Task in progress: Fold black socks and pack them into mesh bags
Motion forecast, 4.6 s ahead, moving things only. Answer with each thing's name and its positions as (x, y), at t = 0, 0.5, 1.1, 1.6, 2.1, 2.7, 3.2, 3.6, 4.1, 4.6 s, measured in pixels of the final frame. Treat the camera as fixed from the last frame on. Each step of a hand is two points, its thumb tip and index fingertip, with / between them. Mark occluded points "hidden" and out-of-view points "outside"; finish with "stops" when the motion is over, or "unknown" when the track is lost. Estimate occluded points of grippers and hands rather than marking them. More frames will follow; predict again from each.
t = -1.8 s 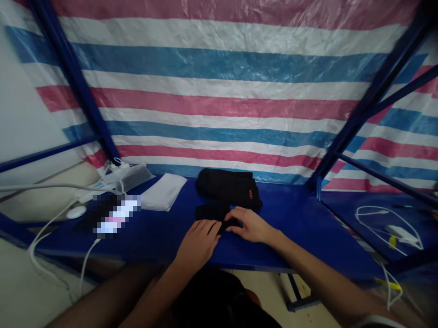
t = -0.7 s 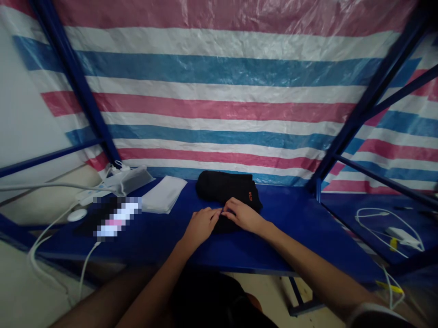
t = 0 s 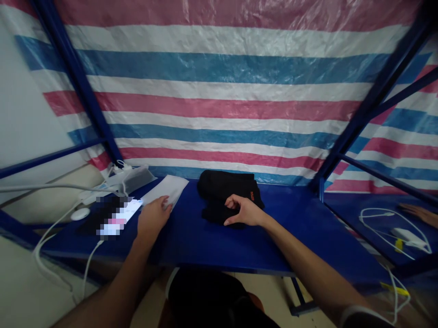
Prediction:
black sock: (219, 214) (215, 207) (226, 205) (229, 197) (232, 196) (232, 196) (229, 195) (235, 193) (227, 199) hidden
white mesh bag: (167, 190) (195, 162) (239, 189) (231, 185) (227, 184) (225, 187) (223, 180) (228, 185) (226, 198) (222, 198)
left hand: (169, 203)/(167, 196) (202, 183)/(207, 180) (221, 195)/(224, 188) (212, 192)/(214, 189) (218, 195)/(221, 192) (210, 192)/(219, 184) (210, 193)/(218, 181) (234, 210)/(242, 200) (229, 194)/(227, 188) (222, 189)/(223, 190)
right hand: (225, 226)/(226, 207) (219, 223)/(223, 184) (220, 216)/(222, 189) (229, 206)/(233, 187) (234, 204)/(238, 186) (233, 205)/(237, 183) (236, 199)/(243, 188) (239, 191)/(251, 189) (232, 198)/(242, 199) (233, 203)/(231, 201)

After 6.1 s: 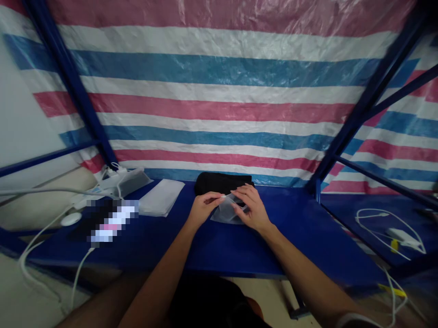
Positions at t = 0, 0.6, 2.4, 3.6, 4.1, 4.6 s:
white mesh bag: (227, 210) (229, 210) (135, 183) stops
black sock: hidden hidden (224, 188) (222, 212) (224, 228) (204, 248)
right hand: (234, 205)/(230, 194) (236, 200)/(233, 200) (234, 205)/(235, 198) (267, 235)/(258, 231) (251, 212)/(248, 207) (228, 233)/(227, 218)

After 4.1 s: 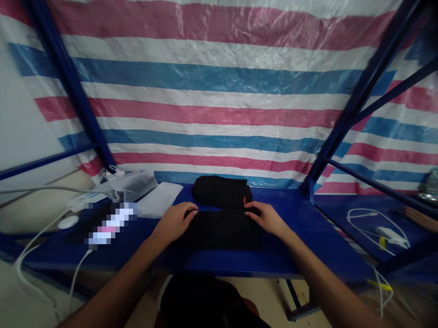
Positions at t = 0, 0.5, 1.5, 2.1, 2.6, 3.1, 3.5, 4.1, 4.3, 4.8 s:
black sock: (220, 229) (201, 249) (210, 230) (211, 218) (213, 226) (215, 225) (215, 222) (217, 226) (217, 221) (216, 214)
left hand: (195, 212)/(198, 213) (187, 238)/(188, 231) (212, 216)/(212, 208) (206, 213)/(203, 208) (219, 245)/(217, 241) (216, 233)/(216, 229) (214, 230)/(217, 227) (212, 223)/(215, 226) (210, 216)/(214, 210) (210, 205)/(213, 200)
right hand: (247, 213)/(244, 208) (224, 234)/(224, 220) (222, 208)/(218, 212) (221, 211)/(221, 207) (231, 236)/(227, 227) (228, 241)/(220, 231) (223, 222)/(220, 220) (223, 238)/(217, 226) (221, 225)/(219, 219) (217, 211)/(216, 211)

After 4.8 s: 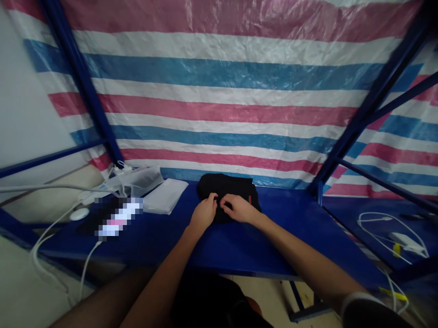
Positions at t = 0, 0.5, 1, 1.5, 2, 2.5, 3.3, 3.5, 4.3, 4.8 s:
black sock: (220, 211) (227, 211) (226, 207) (224, 205) (224, 205) (229, 199) (227, 199) (221, 203) (227, 195) (221, 198)
white mesh bag: (166, 197) (161, 194) (170, 191) (230, 174) (232, 191) (222, 186) (220, 189) (217, 192) (223, 192) (218, 199)
left hand: (215, 202)/(218, 197) (187, 195)/(183, 187) (165, 199)/(167, 194) (218, 190)/(221, 186) (214, 196)/(219, 196) (211, 197)/(218, 195) (204, 191)/(208, 187) (200, 194)/(206, 184) (215, 190)/(205, 178) (221, 193)/(220, 190)
right hand: (222, 208)/(221, 208) (223, 215)/(226, 202) (223, 214)/(224, 200) (220, 216)/(224, 186) (222, 211)/(225, 192) (236, 205)/(239, 189) (235, 209)/(236, 193) (232, 218)/(230, 199) (236, 196)/(243, 196) (228, 204)/(232, 199)

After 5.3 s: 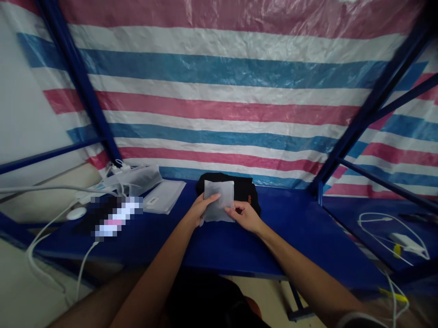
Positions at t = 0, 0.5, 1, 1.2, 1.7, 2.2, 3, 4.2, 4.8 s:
white mesh bag: (219, 200) (223, 190) (228, 200) (226, 209) (225, 210) (221, 198) (155, 179) stops
black sock: hidden hidden hidden hidden hidden hidden (225, 189) (227, 189) (221, 230)
left hand: (220, 194)/(219, 192) (215, 192)/(212, 185) (221, 197)/(223, 196) (225, 203)/(227, 203) (225, 203)/(225, 204) (202, 186)/(202, 187) (159, 177)/(156, 167) (209, 186)/(213, 186) (184, 251)/(200, 242)
right hand: (226, 209)/(230, 217) (244, 193)/(243, 194) (233, 205)/(230, 196) (228, 208)/(221, 200) (231, 203)/(227, 202) (247, 192)/(244, 191) (232, 208)/(231, 203) (246, 200)/(242, 195) (263, 249)/(254, 242)

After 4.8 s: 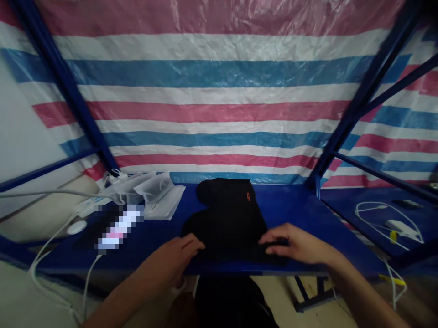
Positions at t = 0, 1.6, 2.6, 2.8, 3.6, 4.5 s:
black sock: (224, 232) (226, 238) (234, 232) (226, 217) (216, 218) (218, 231)
left hand: (190, 256)/(205, 246) (186, 262)/(206, 256) (200, 281)/(226, 278) (213, 276)/(235, 269) (217, 204)/(212, 191) (215, 223)/(210, 218)
right hand: (266, 248)/(257, 242) (242, 208)/(246, 201) (253, 190)/(252, 184) (234, 176)/(232, 171) (229, 194)/(219, 209) (219, 223)/(224, 219)

